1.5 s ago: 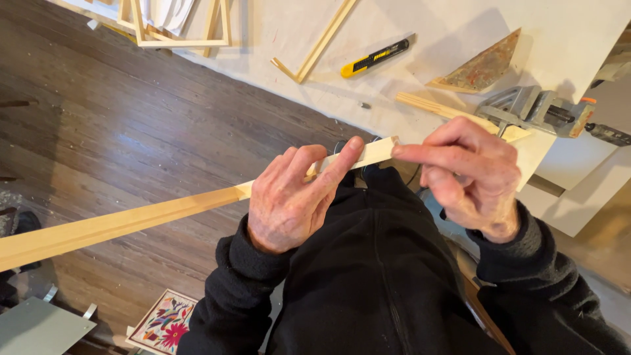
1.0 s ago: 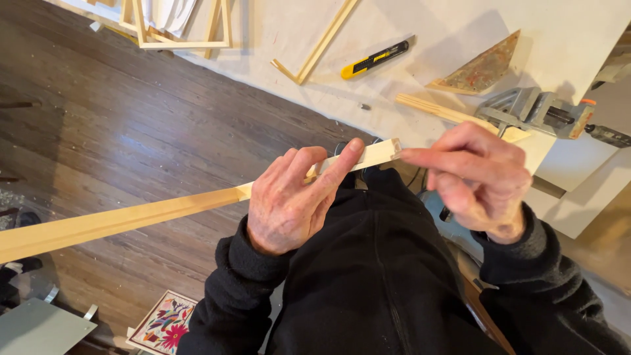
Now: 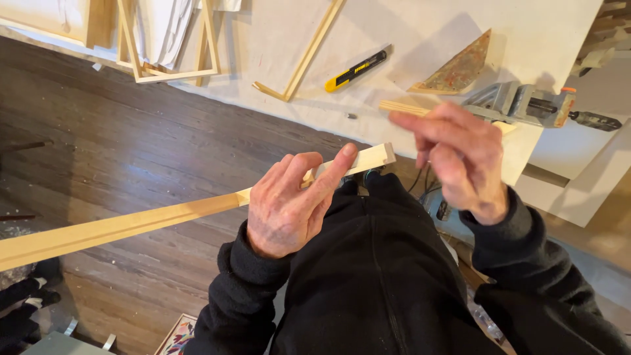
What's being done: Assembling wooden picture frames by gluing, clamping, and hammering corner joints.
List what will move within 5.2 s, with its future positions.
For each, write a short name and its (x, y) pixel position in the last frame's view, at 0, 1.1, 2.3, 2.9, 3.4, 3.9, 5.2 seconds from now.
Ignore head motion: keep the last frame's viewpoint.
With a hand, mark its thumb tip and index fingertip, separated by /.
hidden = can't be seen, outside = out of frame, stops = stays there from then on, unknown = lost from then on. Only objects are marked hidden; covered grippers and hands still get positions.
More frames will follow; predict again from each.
L-shaped wooden frame half: (240, 198) (566, 61) (554, 43) stops
L-shaped wooden frame half: (304, 64) (304, 64) (269, 102) (237, 143) stops
left hand: (326, 186)/(351, 146) (347, 28)/(333, 1) (358, 77)/(375, 41) (356, 137)/(386, 99) (358, 148)/(387, 108) stops
right hand: (435, 151)/(396, 132) (565, 59)/(609, 37) (505, 72)/(490, 60) (458, 122)/(443, 106) (464, 126)/(449, 112) (466, 127)/(448, 113) (475, 147)/(454, 138)

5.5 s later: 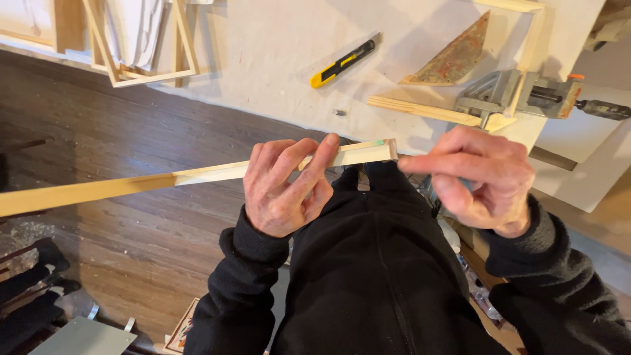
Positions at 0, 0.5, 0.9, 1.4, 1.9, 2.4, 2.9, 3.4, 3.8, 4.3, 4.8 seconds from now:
L-shaped wooden frame half: (187, 177) (187, 175) (185, 175) (185, 178) (166, 185) (267, 194) (258, 169) (239, 190) stops
left hand: (313, 170)/(333, 136) (313, 169)/(336, 134) (315, 171)/(336, 135) (308, 171)/(332, 137) (241, 179)/(239, 140) outside (360, 166)/(367, 120) (326, 169)/(348, 134) (326, 170)/(348, 134) (328, 175)/(352, 140) (328, 176)/(352, 140)
right hand: (437, 167)/(414, 160) (431, 150)/(405, 135) (436, 147)/(409, 136) (429, 152)/(408, 142) (464, 126)/(443, 93) (382, 140)/(421, 27) (369, 143)/(420, 51) (424, 146)/(407, 132) (420, 156)/(400, 146) (423, 143)/(401, 135) (424, 147)/(403, 135)

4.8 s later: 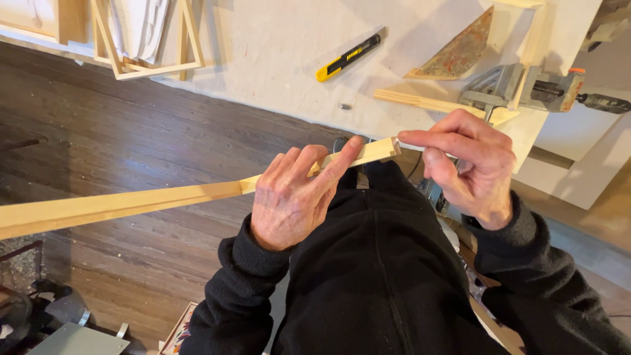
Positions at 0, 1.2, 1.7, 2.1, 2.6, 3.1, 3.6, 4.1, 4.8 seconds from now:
L-shaped wooden frame half: (242, 186) (240, 187) (239, 185) (239, 183) (242, 183) (243, 182) (241, 184) (241, 178) (217, 191)
left hand: (332, 174)/(359, 137) (334, 176)/(359, 137) (333, 174)/(359, 136) (334, 174)/(359, 135) (335, 177)/(361, 138) (335, 178)/(361, 139) (334, 175)/(360, 137) (337, 178)/(365, 139) (300, 168)/(315, 139)
right hand: (430, 145)/(409, 133) (425, 163)/(404, 148) (428, 161)/(409, 144) (430, 161)/(412, 145) (434, 162)/(412, 143) (446, 167)/(412, 138) (455, 161)/(421, 127) (442, 155)/(411, 118) (347, 187)/(339, 169)

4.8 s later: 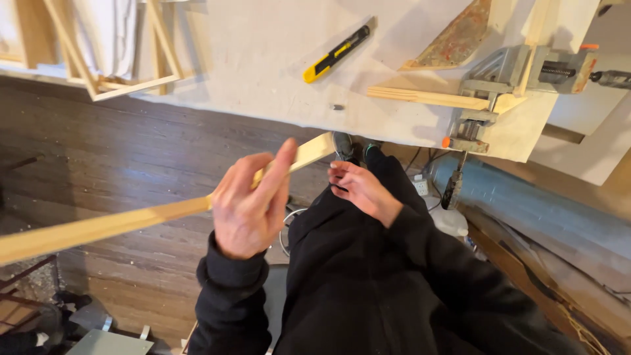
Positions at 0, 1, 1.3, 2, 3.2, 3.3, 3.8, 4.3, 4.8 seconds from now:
L-shaped wooden frame half: (207, 203) (260, 138) (347, 158) (358, 87) stops
yellow and black utility knife: (337, 53) (337, 53) (337, 53) (309, 46) (285, 53) stops
left hand: (283, 174)/(293, 143) (269, 209)/(268, 176) (302, 57)/(328, 26) (305, 70)/(301, 49) (220, 161)/(240, 99) (199, 188)/(216, 113) (155, 238)/(164, 160) (274, 117)/(252, 89) (401, 56)/(398, 34)
right hand: (342, 184)/(333, 167) (377, 193)/(386, 169) (472, 152)/(487, 130) (440, 91)/(442, 58) (315, 218)/(292, 169) (304, 248)/(281, 189) (238, 291)/(224, 210) (350, 216)/(350, 207) (446, 201)/(443, 216)

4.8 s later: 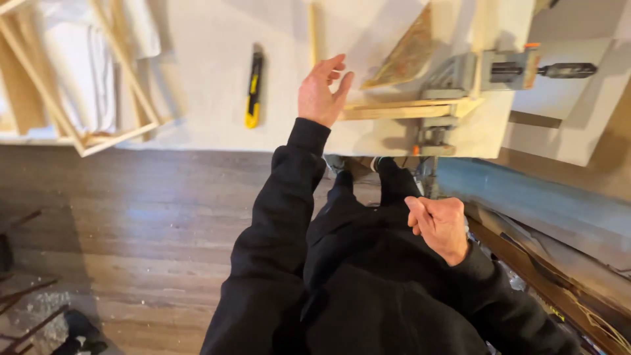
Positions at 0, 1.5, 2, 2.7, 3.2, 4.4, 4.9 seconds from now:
L-shaped wooden frame half: (480, 25) (487, 20) (491, 18) hidden hidden outside outside
L-shaped wooden frame half: (314, 54) (314, 54) (314, 54) (335, 89) (342, 84) (350, 70) (346, 75)
rusty triangular plate: (408, 54) (470, 51) (480, 45) (475, 55) (480, 54) (480, 44) (477, 49)
short scrap wood strip: (396, 112) (396, 112) (396, 112) (396, 107) (413, 97) (437, 90) (434, 92)
left hand: (350, 75)/(344, 56) (438, 62)/(448, 38) (445, 57)/(452, 35) (378, 111)/(395, 89) (392, 106)/(407, 78) (449, 108)/(465, 87) (452, 106)/(461, 90)
right hand: (413, 205)/(413, 219) (477, 33)/(491, 4) (481, 34)/(488, 10) (467, 70)/(456, 35) (466, 70)/(461, 36) (445, 174)/(457, 158) (435, 185)/(420, 183)

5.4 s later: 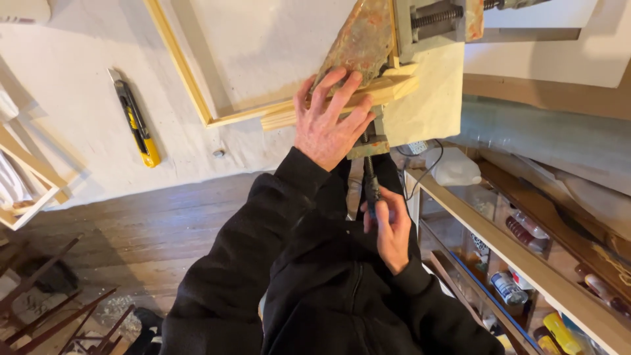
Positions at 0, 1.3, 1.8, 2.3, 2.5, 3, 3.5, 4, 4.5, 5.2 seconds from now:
L-shaped wooden frame half: (392, 28) (392, 28) (392, 28) outside outside outside stops
rusty triangular plate: (360, 47) (360, 36) (371, 35) (364, 38) (362, 38) (360, 41) (358, 35) (359, 36) (360, 39) (357, 43)
gray corner clamp with black screw handles: (402, 57) (404, 41) (412, 36) (412, 36) (412, 36) (412, 36) (405, 42) (406, 42) (405, 47) (404, 49)
left hand: (367, 115)/(364, 99) (366, 109)/(364, 94) (388, 117)/(395, 68) (385, 116)/(391, 74) (383, 116)/(392, 71) (379, 116)/(389, 71) (378, 114)/(388, 71) (377, 113)/(388, 71) (376, 115)/(387, 74) (376, 118)/(385, 77)
right hand: (377, 200)/(378, 187) (391, 184)/(366, 192) outside outside outside outside (508, 7)/(506, 14) (511, 23)/outside outside/(499, 27) (505, 20)/(499, 7)

